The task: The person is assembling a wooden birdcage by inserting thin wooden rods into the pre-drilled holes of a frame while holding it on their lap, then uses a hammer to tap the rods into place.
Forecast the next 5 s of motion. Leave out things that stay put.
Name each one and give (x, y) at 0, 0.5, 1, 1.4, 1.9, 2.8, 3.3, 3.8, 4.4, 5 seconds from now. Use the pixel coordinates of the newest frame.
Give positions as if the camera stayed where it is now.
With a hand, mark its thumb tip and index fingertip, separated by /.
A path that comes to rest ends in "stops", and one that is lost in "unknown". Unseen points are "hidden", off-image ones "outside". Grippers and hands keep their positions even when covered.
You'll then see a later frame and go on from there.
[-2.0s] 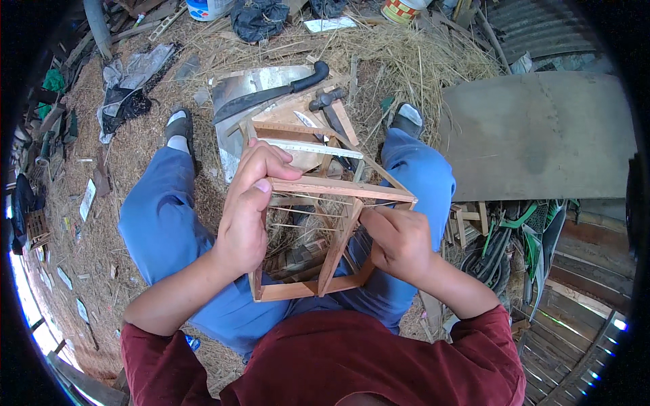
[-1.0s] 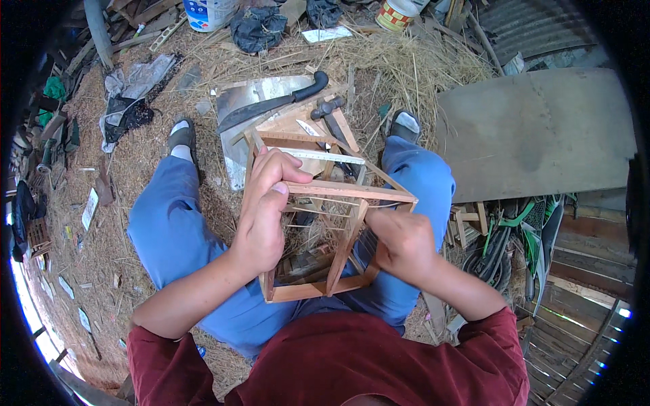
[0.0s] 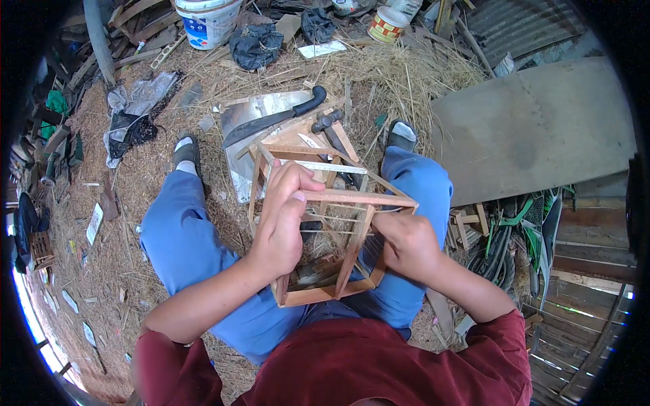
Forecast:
thin wooden rod: (354, 208) (350, 210) (360, 213) (349, 210) (343, 208) (345, 209) (373, 216) (371, 216) (371, 219) (360, 215)
left hand: (300, 198)/(312, 191) (286, 179)/(304, 165) (284, 163)/(286, 152) (252, 151)/(292, 147) (242, 150)/(286, 149) (241, 150)/(285, 149) (242, 150)/(289, 150) (241, 152)/(288, 149) (240, 158)/(286, 151) (278, 177)/(275, 154)
right hand: (387, 239)/(378, 230) (386, 231)/(383, 224) (343, 263)/(354, 251) (321, 244)/(335, 247) (321, 247)/(332, 250) (333, 252)/(343, 251) (306, 233)/(299, 211) (302, 229)/(296, 210) (300, 230)/(297, 214) (337, 225)/(338, 212)

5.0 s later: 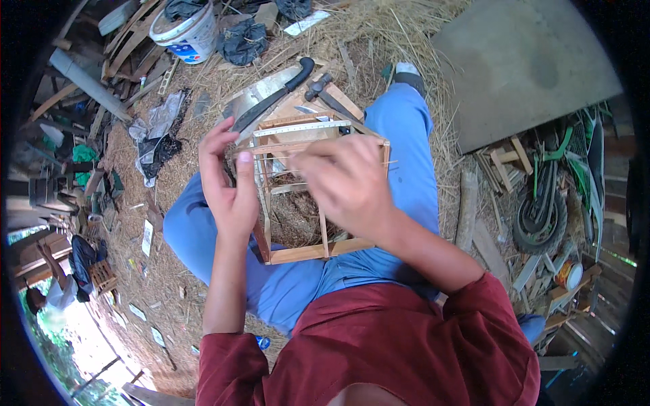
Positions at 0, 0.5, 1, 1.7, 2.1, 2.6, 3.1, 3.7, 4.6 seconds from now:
wooden birdcage frame: (310, 193) (316, 193) (315, 189) (315, 181) (312, 178) (311, 172) (310, 171) (309, 173) (304, 171)
thin wooden rod: (330, 165) (325, 163) (322, 151) (325, 151) (314, 152) (317, 160) (317, 160) (316, 153) (311, 153)
left hand: (240, 151)/(236, 133) (302, 183)/(304, 169) (301, 179)/(304, 164) (296, 178)/(297, 167) (304, 179)/(296, 171) (303, 183)/(294, 175) (299, 180)/(298, 171) (298, 181)/(297, 172) (296, 186)/(304, 160)
right hand: (309, 180)/(303, 166) (347, 175)/(347, 165) (352, 173)/(344, 163) (351, 173)/(347, 165) (351, 174)/(347, 162) (353, 181)/(341, 170) (352, 186)/(337, 173) (350, 179)/(338, 168) (356, 177)/(347, 163)

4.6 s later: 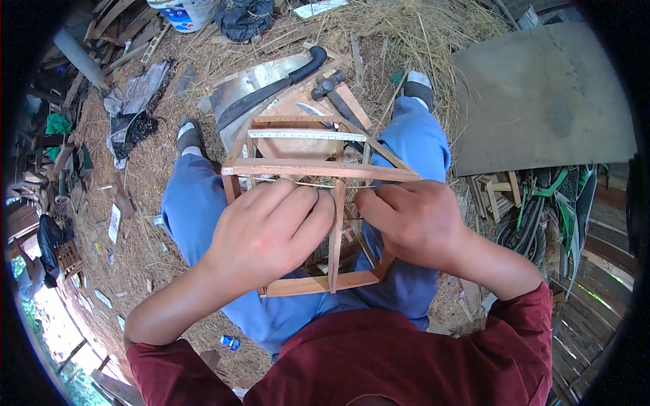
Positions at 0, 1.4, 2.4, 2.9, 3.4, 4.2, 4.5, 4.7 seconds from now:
wooden birdcage frame: (319, 208) (325, 210) (311, 219) (312, 219) (313, 219) (321, 209) (319, 206) (319, 204)
thin wooden rod: (329, 187) (331, 195) (312, 152) (308, 150) (306, 154) (338, 136) stops
left hand: (309, 228)/(324, 199) (311, 227)/(319, 213) (292, 187)/(295, 173) (290, 191)/(290, 177) (287, 191)/(289, 183) (310, 168)/(319, 151) (325, 165)/(329, 153) (330, 166)/(332, 154)
right hand: (376, 220)/(370, 205) (368, 226)/(363, 210) (352, 169)/(345, 157) (350, 168)/(334, 153) (347, 169)/(325, 155) (368, 159)/(343, 143) (382, 149)/(361, 136) (384, 151)/(364, 135)

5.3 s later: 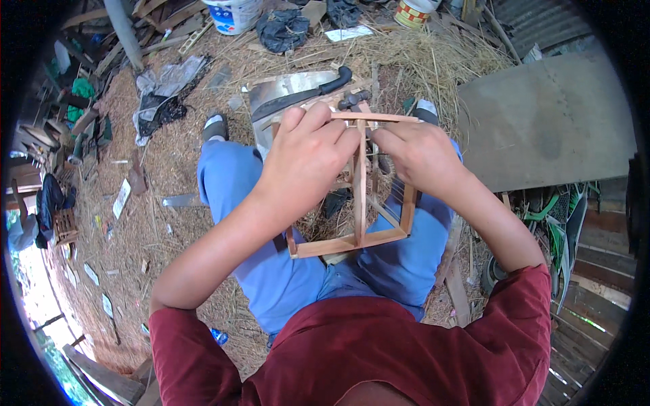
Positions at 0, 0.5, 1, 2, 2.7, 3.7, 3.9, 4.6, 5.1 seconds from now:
wooden birdcage frame: (343, 181) (340, 170) (337, 169) (339, 162) (333, 167) stops
thin wooden rod: (366, 129) (352, 138) (347, 135) (352, 130) (318, 148) (328, 148) (329, 150) (331, 148) (334, 149)
left hand: (342, 151)/(352, 138) (327, 165)/(333, 150) (324, 167)/(331, 151) (305, 160)/(310, 142) (295, 160)/(273, 98) (188, 116)/(245, 89) (185, 123)/(247, 89) (191, 121)/(257, 93) (193, 120)/(268, 96)
right hand: (390, 150)/(383, 142) (372, 163)/(366, 153) (368, 161)/(364, 152) (380, 149)/(377, 134) (330, 154)/(340, 148) (299, 159)/(311, 151) (297, 160)/(308, 154) stops

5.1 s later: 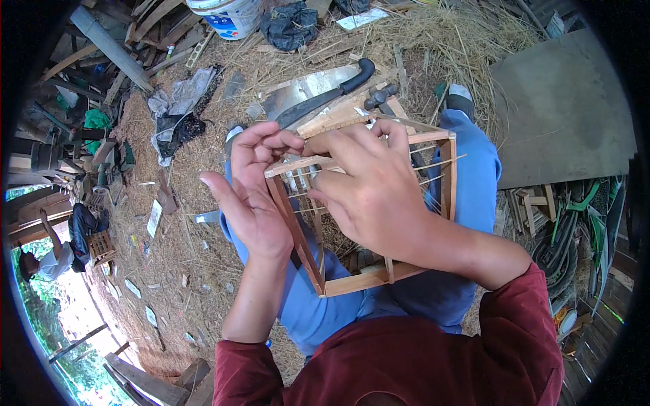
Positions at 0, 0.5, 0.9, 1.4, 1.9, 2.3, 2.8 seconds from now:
wooden birdcage frame: (361, 205) (370, 204) (357, 207) (368, 201) (372, 207) (382, 210) (372, 208)
thin wooden rod: (361, 182) (371, 181) (350, 184) (369, 173) (372, 172) (387, 172) (384, 168)
left hand: (188, 179)/(272, 125) (189, 184)/(234, 122) (177, 178)/(232, 122) (203, 152)/(257, 135) (277, 145)/(284, 142) (345, 187)/(346, 176) (354, 189)/(354, 176)
right hand: (320, 198)/(327, 190) (330, 200)/(336, 191) (396, 172)/(392, 138) (467, 114)/(452, 107) (468, 138)/(466, 127) (433, 180)/(435, 162) (418, 183)/(410, 167)

